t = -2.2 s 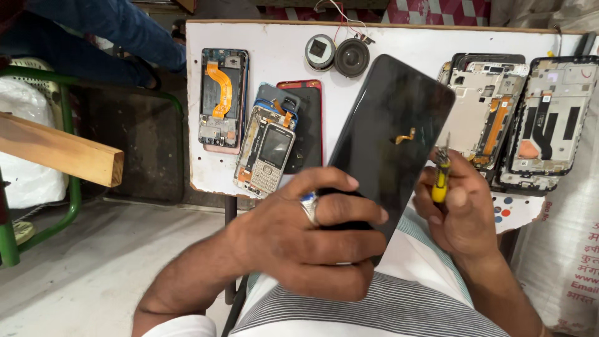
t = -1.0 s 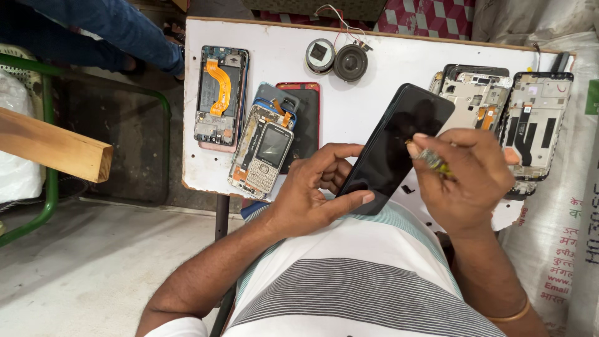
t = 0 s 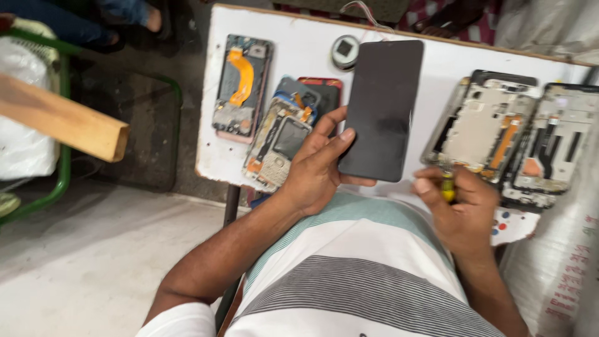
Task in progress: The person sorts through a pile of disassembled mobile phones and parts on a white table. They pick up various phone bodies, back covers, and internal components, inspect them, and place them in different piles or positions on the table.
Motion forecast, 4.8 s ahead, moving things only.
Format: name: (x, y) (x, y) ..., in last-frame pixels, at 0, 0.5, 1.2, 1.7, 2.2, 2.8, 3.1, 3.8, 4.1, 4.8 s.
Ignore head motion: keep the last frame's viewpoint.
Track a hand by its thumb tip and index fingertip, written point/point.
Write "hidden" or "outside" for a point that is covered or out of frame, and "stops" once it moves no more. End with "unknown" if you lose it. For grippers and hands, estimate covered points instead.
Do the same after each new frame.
dark blue Vivo smartphone: (381, 110) (365, 145) (348, 132) (359, 132) (175, 103) (160, 117) (162, 117) (165, 110) (180, 109) (199, 101)
yellow screwdriver: (447, 184) (422, 198) (466, 178) (545, 175) (520, 208) (503, 42) (514, 9) hidden hidden (417, 144)
gold phone frame: hidden hidden hidden hidden hidden outside outside (436, 106) (397, 117) (373, 136)
black phone screen with silver rim: hidden hidden hidden hidden hidden hidden outside (426, 174) (401, 183) (389, 190)
left hand: (346, 136)/(354, 112) (375, 165)/(367, 116) (346, 109)/(364, 99) (356, 109)/(370, 103) (133, 101)/(187, 64) (113, 112)/(165, 77) (118, 111)/(165, 79) (130, 105)/(172, 71) (157, 98)/(183, 70) (181, 87)/(203, 63)
right hand: (420, 183)/(423, 181) (407, 195)/(407, 180) (439, 176)/(442, 165) (519, 169)/(525, 147) (528, 180)/(517, 167) outside outside (436, 158)/(438, 131) (410, 166)/(411, 139) (394, 176)/(394, 149)

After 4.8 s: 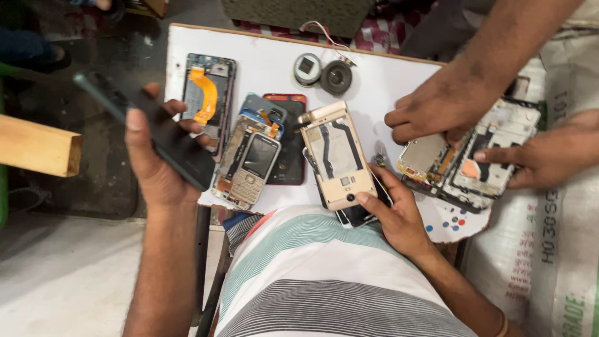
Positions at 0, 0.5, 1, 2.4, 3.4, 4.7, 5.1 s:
dark blue Vivo smartphone: (150, 131) (144, 119) (147, 120) (173, 133) (288, 160) (296, 145) (294, 146)
yellow screwdriver: (380, 163) (386, 161) (389, 161) hidden (404, 169) (402, 170) (403, 179)
gold phone frame: (338, 156) (342, 151) (349, 150) (355, 157) (364, 142) (368, 144) (369, 145)
black phone screen with silver rim: (358, 210) (364, 206) (368, 207) (376, 211) (378, 202) stops
left hand: (126, 117)/(153, 89) (128, 116)/(160, 92) (133, 118)/(165, 93) (116, 129)/(189, 93) (249, 141)/(317, 119) (256, 143)/(312, 116) (255, 145)/(309, 118)
right hand: (361, 196)/(359, 168) (365, 192)/(363, 165) (369, 191)/(366, 165) (373, 195)/(374, 169) (379, 188)/(379, 161) stops

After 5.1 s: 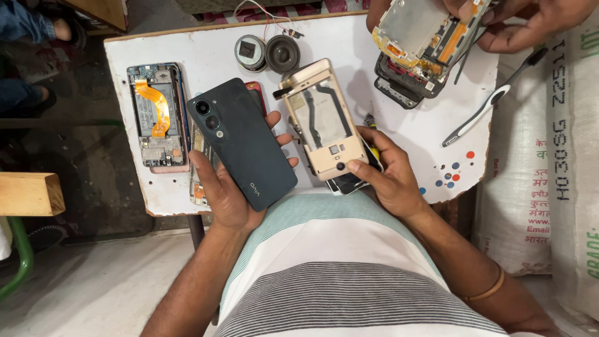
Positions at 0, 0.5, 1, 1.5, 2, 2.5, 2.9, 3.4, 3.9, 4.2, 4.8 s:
dark blue Vivo smartphone: (241, 143) (239, 135) (228, 149) (28, 190) (16, 170) (284, 131) (313, 117) (355, 113) stops
yellow screwdriver: (373, 145) (389, 137) (382, 150) (424, 140) (468, 129) (506, 124) (516, 111) (438, 125) (454, 104) (445, 143) (420, 161)
gold phone frame: (323, 120) (349, 114) (337, 123) (383, 118) (397, 83) (374, 89) (374, 89) (385, 84) (339, 95) (299, 84) (284, 102)
white-bezel display panel with black back: hidden hidden hidden hidden hidden hidden hidden (403, 98) (403, 98) (403, 98) (372, 115)
black phone screen with silver rim: (351, 180) (366, 178) (354, 186) (397, 179) (410, 148) (405, 147) (405, 147) (378, 148) (366, 137) (347, 122) (318, 146)
black and white toothbrush: (492, 99) (492, 99) (492, 99) (492, 99) (492, 99) (492, 99) (500, 91) (428, 118) (454, 100) stops
left hand: (187, 158)/(252, 108) (186, 151)/(255, 107) (182, 162)/(247, 114) outside/(16, 160) outside/(41, 141) (293, 125)/(305, 111) (343, 139)/(289, 79) (390, 133)/(349, 72) (344, 122)/(326, 85) (309, 120)/(293, 93) (292, 133)/(280, 111)
right hand: (352, 164)/(349, 131) (369, 163)/(371, 132) (364, 172)/(364, 134) (408, 162)/(410, 138) (420, 138)/(447, 113) (466, 120)/(487, 110) (494, 120)/(498, 95) (406, 133)/(417, 118) (444, 107)/(447, 98) (427, 136)/(425, 127) (395, 162)/(400, 160)

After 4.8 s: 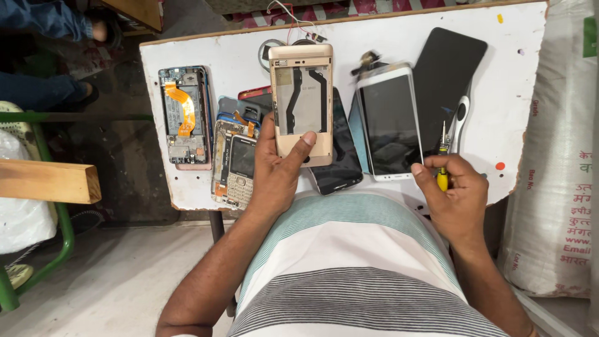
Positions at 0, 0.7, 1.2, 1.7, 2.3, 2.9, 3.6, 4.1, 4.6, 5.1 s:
dark blue Vivo smartphone: (358, 131) (358, 131) (358, 131) (358, 131) (358, 131) (358, 131) (358, 131) (362, 138) (362, 147) (362, 147)
yellow screwdriver: (443, 167) (572, 182) (525, 139) (516, 153) (530, 164) (535, 171) (514, 113) (582, 166) (532, 188) (526, 192)
gold phone frame: (302, 105) (289, 99) (290, 99) (294, 99) (386, 78) (419, 87) (421, 151) (520, 136) (501, 134) (500, 133)
white-bezel display panel with black back: (390, 122) (533, 114) (505, 98) (500, 56) stops
black phone screen with silver rim: (335, 150) (332, 144) (338, 140) (346, 142) (512, 113) (499, 95) stops
black phone body with exposed battery: (444, 84) (444, 84) (444, 84) (444, 84) (444, 84) (444, 84) (444, 84) (444, 84) (405, 103) (435, 85)
left hand: (310, 136)/(300, 113) (298, 131)/(288, 112) (299, 132)/(289, 112) (303, 133)/(291, 109) (382, 105)/(382, 79) (405, 131)/(398, 80) (371, 111)/(376, 83) (373, 147)/(356, 83) (372, 155)/(404, 58) (440, 59)/(451, 30)
right hand: (416, 167)/(421, 165) (535, 171)/(546, 182) (459, 156)/(504, 135) (473, 156)/(501, 141) (525, 152)/(515, 163) (494, 160)/(497, 151) (449, 140)/(480, 106) (587, 137)/(574, 136) (529, 158)/(518, 166) (531, 167)/(512, 173)

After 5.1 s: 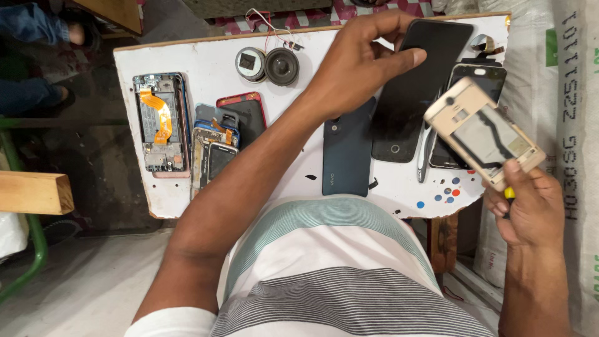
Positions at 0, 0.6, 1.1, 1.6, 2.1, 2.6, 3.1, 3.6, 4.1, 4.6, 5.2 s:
dark blue Vivo smartphone: (348, 145) (348, 145) (348, 145) (348, 146) (340, 124) (326, 137) (334, 130) (400, 160) (344, 171) (295, 148) (286, 146)
yellow screwdriver: (509, 191) (540, 182) (451, 119) (448, 120) (403, 158) (401, 173) (388, 180) (444, 135) (400, 120) (379, 132) (373, 148)
gold phone frame: (485, 133) (475, 119) stops
black phone body with exposed battery: (421, 82) (415, 90) (398, 92) stops
left hand: (427, 57)/(438, 29) (391, 153)/(412, 145) (360, 140)/(350, 83) (351, 138)/(341, 104) (295, 102)/(294, 69) (234, 92)/(288, 66) (259, 102)/(288, 69) (242, 177)/(217, 141) (333, 206)/(364, 182) (238, 151)/(326, 133) (236, 153)/(312, 127)
right hand: (514, 166)/(496, 172) (499, 192)/(512, 208) (405, 146)/(424, 121) (395, 148)/(420, 120) (374, 173)/(381, 159) (384, 173)/(371, 173) (381, 159)/(368, 150) (435, 164)/(435, 158) (393, 158)/(387, 130) (376, 156)/(370, 154) (363, 161)/(359, 155)

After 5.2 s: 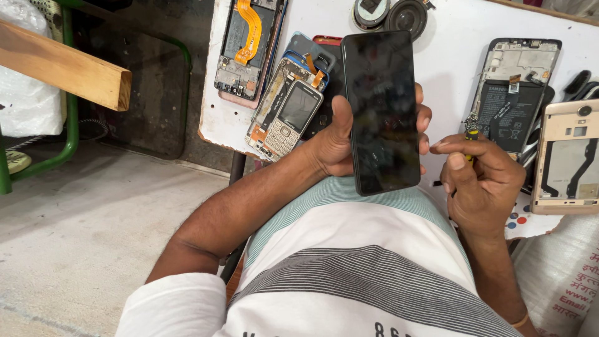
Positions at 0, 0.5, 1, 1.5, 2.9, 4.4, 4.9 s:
dark blue Vivo smartphone: (381, 112) (389, 104) (447, 119) (444, 155) (463, 146) (428, 126) (425, 129)
yellow screwdriver: (470, 145) (454, 146) (521, 94) (520, 86) (455, 103) (477, 135) (475, 136)
silver keypad phone with stacked parts: (289, 115) (289, 115) (289, 115) (289, 115) (289, 115) (293, 116) (303, 122)
left hand: (331, 101)/(416, 102) (392, 131)/(408, 72) (311, 83)/(432, 80) (408, 198)/(443, 147) (435, 213)/(461, 129) (309, 128)/(279, 74) (302, 151)/(278, 86)
right hand: (454, 155)/(446, 149) (437, 176)/(443, 125) (509, 172)/(491, 111) (509, 149)/(487, 96) (477, 126)/(453, 120) (437, 139)/(461, 116) (437, 152)/(458, 127)

